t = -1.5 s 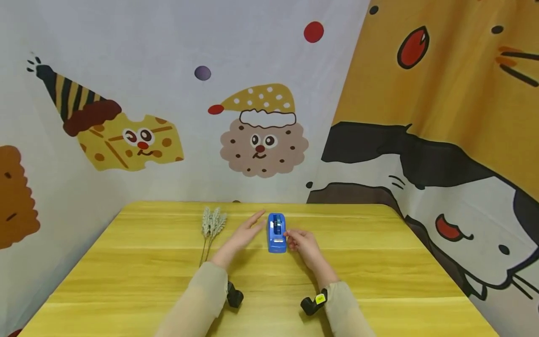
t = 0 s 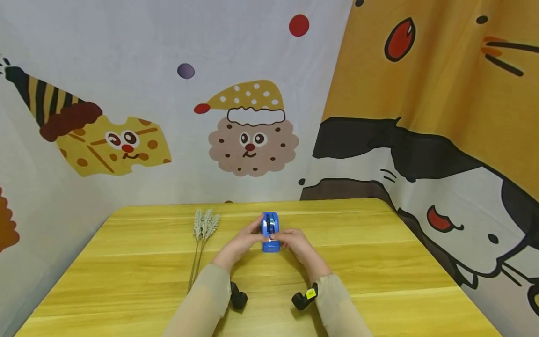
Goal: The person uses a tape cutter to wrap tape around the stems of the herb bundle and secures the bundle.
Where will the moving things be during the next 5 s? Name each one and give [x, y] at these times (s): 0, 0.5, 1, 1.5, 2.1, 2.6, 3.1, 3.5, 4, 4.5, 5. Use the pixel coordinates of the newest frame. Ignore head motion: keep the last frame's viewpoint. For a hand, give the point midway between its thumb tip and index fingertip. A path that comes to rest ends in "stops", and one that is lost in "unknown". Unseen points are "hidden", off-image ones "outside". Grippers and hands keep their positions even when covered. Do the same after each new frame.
right hand: [273, 238] [273, 238] [271, 239] [271, 237] [272, 237] [272, 239] [274, 245] [274, 247] [275, 250] [276, 254] [276, 258]

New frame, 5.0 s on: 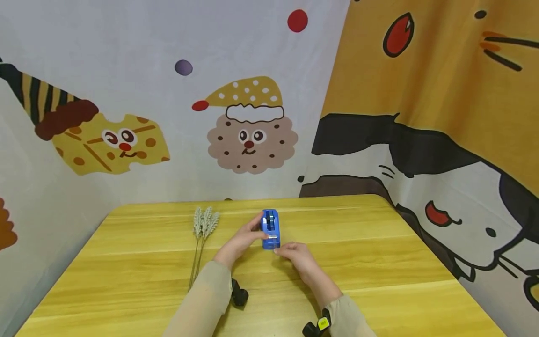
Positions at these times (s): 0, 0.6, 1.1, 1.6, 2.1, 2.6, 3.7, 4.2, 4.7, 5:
strip of clear tape: [275, 244] [275, 247] [276, 252] [275, 254] [276, 257] stops
right hand: [276, 254] [277, 258] [278, 265] [279, 271] [278, 276] stops

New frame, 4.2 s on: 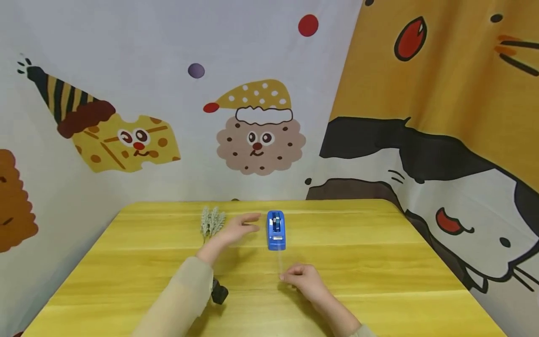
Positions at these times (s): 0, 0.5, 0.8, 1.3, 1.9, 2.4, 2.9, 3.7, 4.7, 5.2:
bundle of pale green herb stalks: [209, 234] [209, 234] [209, 234] [208, 243] [207, 244] [207, 244] [206, 244] [206, 241] [225, 210] [237, 235]
left hand: [261, 222] [208, 233] [201, 249] [204, 261] [203, 265] [203, 267] [203, 267] [205, 261] [214, 224] [217, 248]

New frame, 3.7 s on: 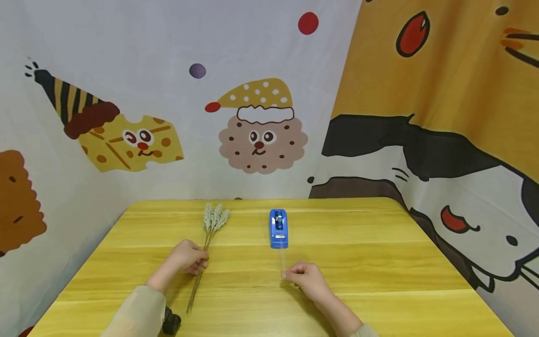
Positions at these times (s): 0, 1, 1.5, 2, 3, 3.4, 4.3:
bundle of pale green herb stalks: [208, 240] [226, 209] [237, 234] [242, 274] [294, 286] [296, 267] [299, 266]
left hand: [208, 259] [216, 223] [219, 246] [222, 277] [274, 290] [280, 274] [282, 271]
right hand: [285, 278] [284, 278] [285, 276] [289, 274] [288, 261] [287, 263] [284, 273]

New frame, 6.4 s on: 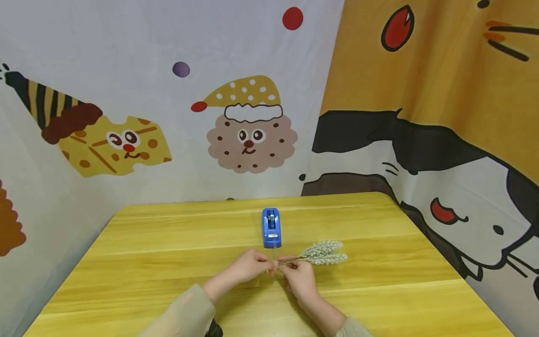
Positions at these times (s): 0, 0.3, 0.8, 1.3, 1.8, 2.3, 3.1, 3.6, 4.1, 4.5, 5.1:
right hand: [279, 265] [277, 271] [279, 269] [285, 252] [287, 267] [285, 270] [286, 269] [285, 269] [284, 265] stops

